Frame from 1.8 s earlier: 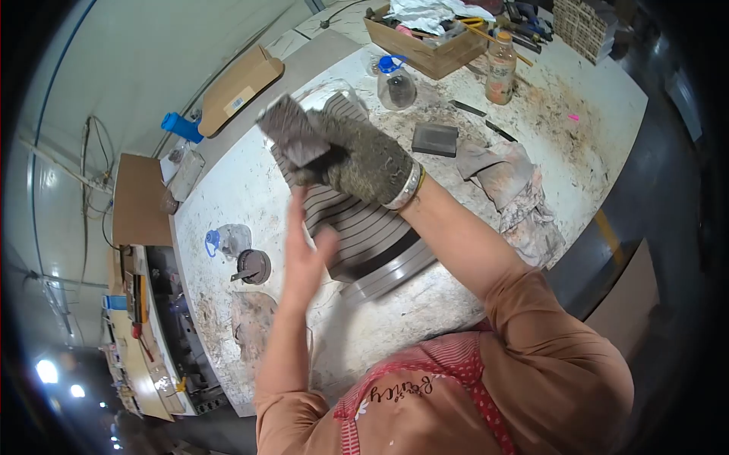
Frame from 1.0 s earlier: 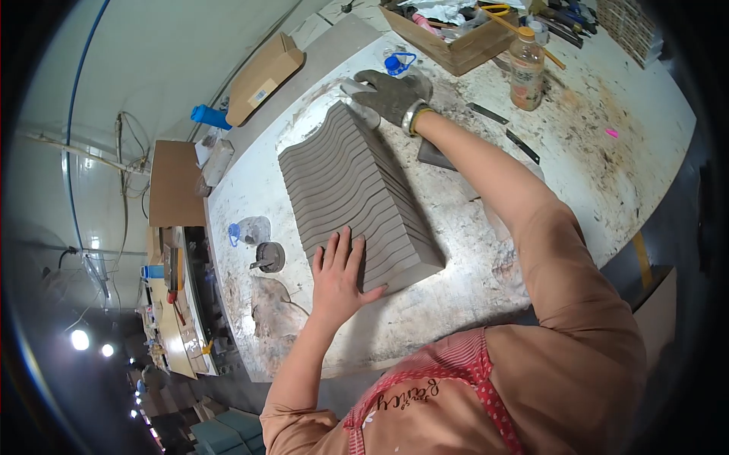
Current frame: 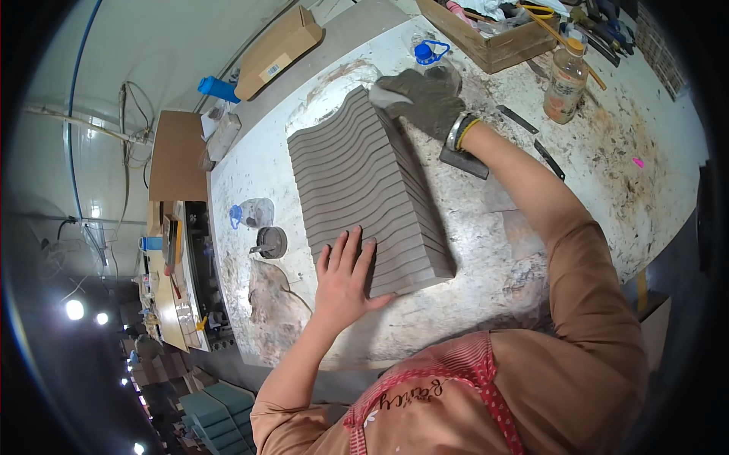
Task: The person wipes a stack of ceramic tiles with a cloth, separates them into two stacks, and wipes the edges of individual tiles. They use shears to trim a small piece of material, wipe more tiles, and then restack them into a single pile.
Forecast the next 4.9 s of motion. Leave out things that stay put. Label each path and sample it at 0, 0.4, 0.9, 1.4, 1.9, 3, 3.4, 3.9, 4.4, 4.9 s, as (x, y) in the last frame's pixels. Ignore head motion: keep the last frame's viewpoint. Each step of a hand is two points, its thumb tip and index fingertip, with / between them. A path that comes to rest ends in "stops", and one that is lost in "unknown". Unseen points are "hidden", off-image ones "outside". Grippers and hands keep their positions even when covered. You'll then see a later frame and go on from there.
small grey folded sanding pad: (386, 98) (391, 105) (390, 114) (390, 126) (392, 126) (382, 105) (399, 154) (418, 156) (422, 180) (410, 191)
right hand: (388, 105)/(385, 83) (388, 108)/(392, 85) (394, 115)/(389, 92) (394, 127)/(388, 101) (401, 131)/(394, 103) (387, 117)/(383, 89) (414, 152)/(405, 125) (418, 172)/(418, 140) (418, 188)/(416, 153) (418, 199)/(415, 165)

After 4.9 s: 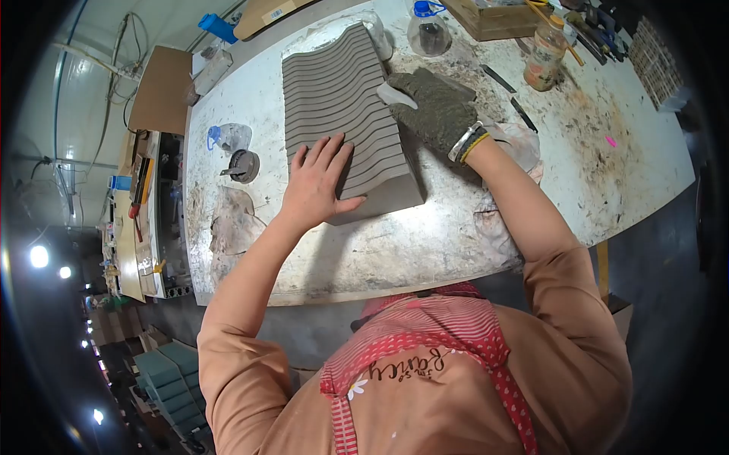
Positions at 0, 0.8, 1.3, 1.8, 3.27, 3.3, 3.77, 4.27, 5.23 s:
small grey folded sanding pad: (394, 94) (418, 152) (416, 149) (402, 120) (287, 238) (281, 241) (212, 227) (233, 230) (233, 230)
stained whitish wiping cloth: (507, 176) (507, 176) (507, 176) (507, 176) (507, 176) (507, 176) (507, 176) (516, 160) (365, 62)
right hand: (401, 100)/(402, 75) (416, 154)/(416, 127) (419, 166)/(413, 136) (403, 134)/(402, 106) (281, 248)/(286, 220) (276, 254)/(280, 223) (501, 176)/(521, 148) (525, 154)/(542, 139) (399, 86)/(396, 62)

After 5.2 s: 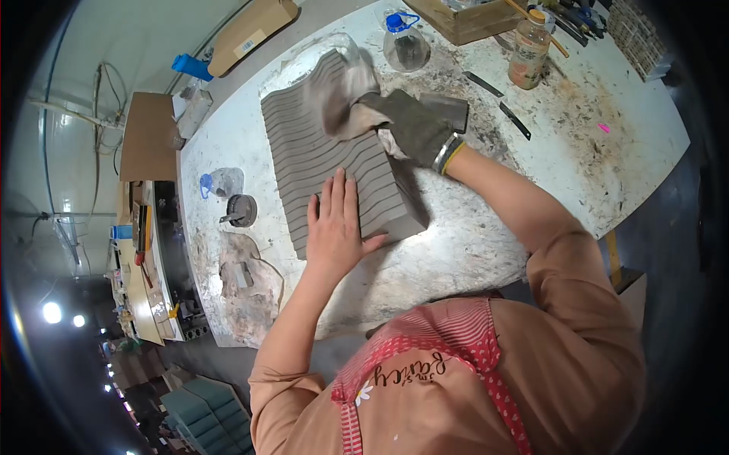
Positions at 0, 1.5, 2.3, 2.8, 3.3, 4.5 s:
stained whitish wiping cloth: (345, 97) (347, 42) (261, 158) (274, 128) (262, 124) (296, 224)
right hand: (384, 117)/(377, 91) (366, 45)/(349, 33) (283, 162)/(267, 109) (318, 99)/(314, 75) (321, 92)/(314, 73) (323, 89)/(315, 73)

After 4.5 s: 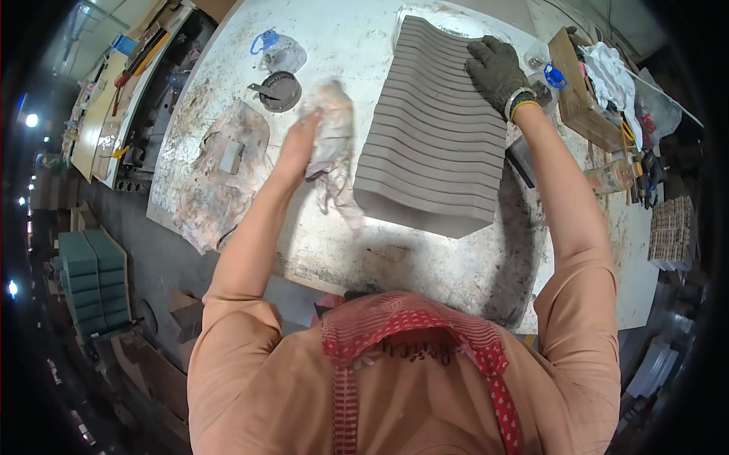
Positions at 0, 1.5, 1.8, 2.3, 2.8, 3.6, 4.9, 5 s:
stack of grey wavy-edged tiles: (436, 127) (436, 127) (436, 127) (436, 127) (435, 136) (461, 192) (375, 187) (374, 183)
stained whitish wiping cloth: (331, 146) (508, 277) (547, 204) (557, 220) stops
left hand: (324, 112)/(332, 118) (385, 206)/(374, 166) (383, 206)/(374, 172) (337, 80)/(350, 80) (392, 41)/(414, 57) (410, 92)/(426, 102) unknown
right hand: (471, 62)/(473, 44) (530, 269)/(514, 245) (559, 240)/(569, 218) (512, 108)/(513, 90) (490, 92)/(498, 74) (533, 162)/(545, 143) (433, 97)/(438, 76) (433, 92)/(434, 81)

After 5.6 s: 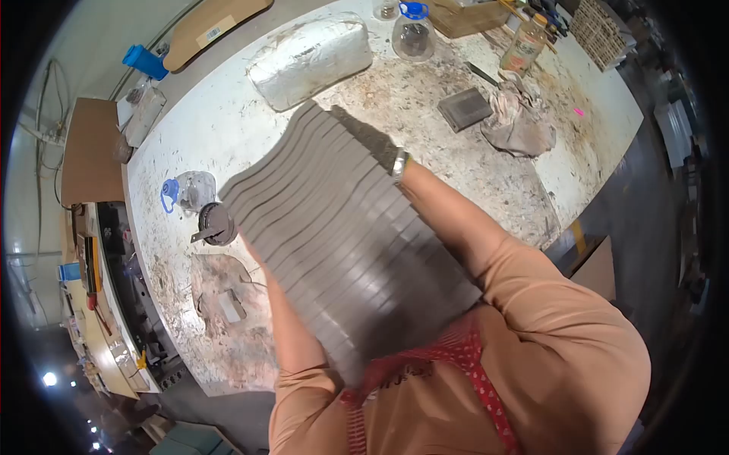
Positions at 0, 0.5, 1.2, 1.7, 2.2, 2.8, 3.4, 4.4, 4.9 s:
stack of grey wavy-edged tiles: (344, 239) (335, 269) (391, 236) (393, 236) (398, 238) (405, 221) (404, 225) (405, 207) (399, 197)
right hand: (331, 136)/(320, 114) (349, 145)/(336, 129) (497, 266)/(486, 238) (496, 234)/(485, 223) (489, 217)/(472, 205) (463, 257)/(452, 229) (463, 160)/(440, 147) (394, 58)/(379, 69) (399, 53)/(374, 69)

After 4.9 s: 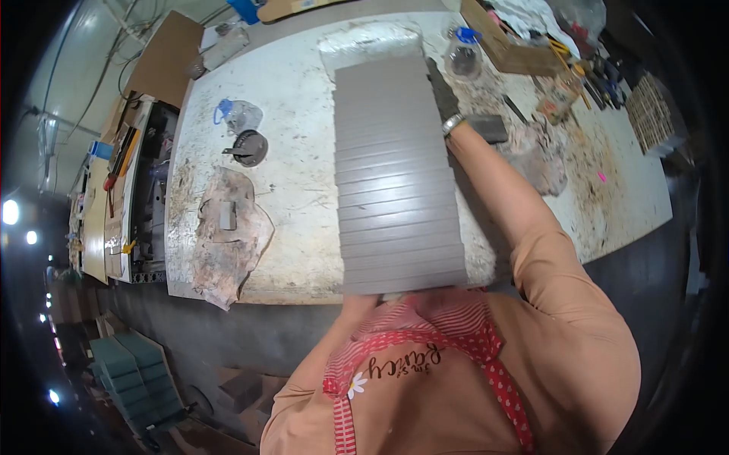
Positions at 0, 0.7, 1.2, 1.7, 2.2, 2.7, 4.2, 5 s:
stack of grey wavy-edged tiles: (396, 176) (401, 133) (413, 139) stops
stained whitish wiping cloth: (538, 157) (538, 157) (538, 157) (538, 157) (538, 157) (484, 82) (311, 129) (309, 107)
left hand: (385, 281)/(380, 260) (303, 151)/(307, 149) (299, 55)/(308, 55) (289, 76)/(291, 68) (251, 154)/(253, 146) (263, 130)/(284, 87) (294, 110)/(304, 114) (295, 101)/(305, 104)
right hand: (424, 57)/(409, 68) (419, 22)/(404, 28) (433, 54)/(421, 38) (427, 41)/(422, 31) (533, 152)/(553, 138) (518, 60)/(499, 22) (383, 48)/(365, 42) (377, 51)/(359, 45)

